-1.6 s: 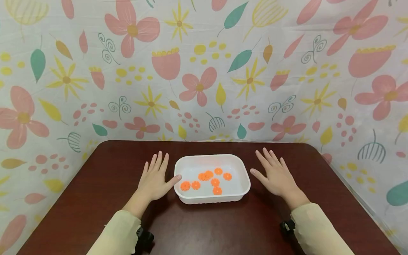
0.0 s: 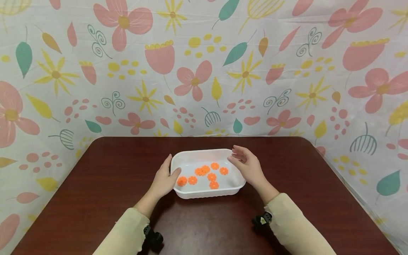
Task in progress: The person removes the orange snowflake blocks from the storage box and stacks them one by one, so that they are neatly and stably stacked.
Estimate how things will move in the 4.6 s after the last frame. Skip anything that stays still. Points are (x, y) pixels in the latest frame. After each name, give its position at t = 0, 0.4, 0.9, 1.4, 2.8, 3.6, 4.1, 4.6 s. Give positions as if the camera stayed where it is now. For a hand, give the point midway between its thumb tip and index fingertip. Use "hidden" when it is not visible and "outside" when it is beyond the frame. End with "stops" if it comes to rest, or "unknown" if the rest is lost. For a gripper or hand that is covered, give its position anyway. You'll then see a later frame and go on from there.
orange snowflake block: (224, 171) (224, 171) (224, 171) (215, 173) (215, 172) (214, 169) (214, 166) (216, 161)
right hand: (237, 152) (228, 153) (228, 158) (221, 167) (222, 172) (222, 168) (222, 165) (223, 160)

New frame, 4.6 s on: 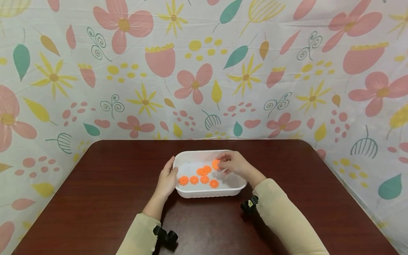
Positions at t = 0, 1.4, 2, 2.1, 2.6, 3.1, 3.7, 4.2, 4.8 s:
orange snowflake block: (217, 164) (237, 157) (245, 161) (246, 161) (250, 162) (252, 166) stops
right hand: (223, 163) (245, 155) (254, 159) (255, 159) (259, 161) (262, 164) (264, 166) stops

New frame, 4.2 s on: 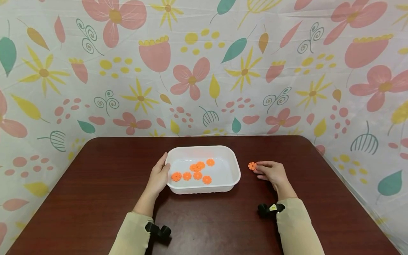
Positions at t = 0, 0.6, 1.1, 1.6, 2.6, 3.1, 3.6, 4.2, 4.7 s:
right hand: (263, 165) (263, 165) (263, 165) (265, 162) (248, 151) (236, 152) (221, 158) (212, 169) (211, 177)

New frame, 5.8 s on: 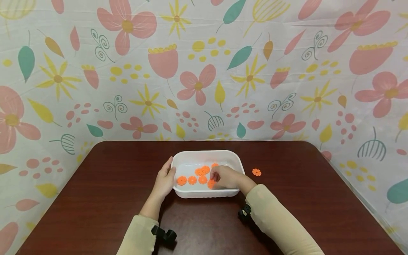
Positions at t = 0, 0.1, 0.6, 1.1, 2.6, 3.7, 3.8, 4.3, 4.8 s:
orange snowflake block: (212, 184) (212, 184) (210, 183) (210, 180) (219, 165) (239, 158) (241, 159) (245, 161) (250, 161)
right hand: (219, 185) (219, 184) (219, 182) (218, 178) (227, 164) (248, 157) (249, 158) (255, 159) (259, 160)

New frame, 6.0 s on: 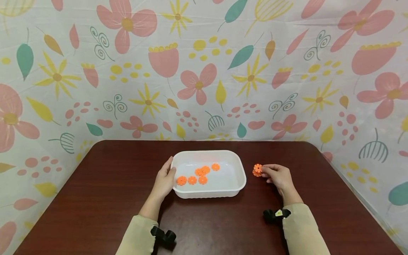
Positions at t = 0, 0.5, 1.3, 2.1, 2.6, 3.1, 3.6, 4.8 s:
right hand: (269, 167) (269, 168) (269, 169) (269, 170) (269, 168) (267, 164) (262, 160) (248, 153)

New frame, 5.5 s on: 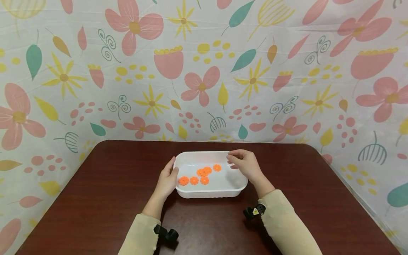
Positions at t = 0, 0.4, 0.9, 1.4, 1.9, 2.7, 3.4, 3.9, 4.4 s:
right hand: (234, 155) (226, 156) (222, 159) (222, 163) (223, 169) (223, 173) (224, 172) (224, 168) (224, 165)

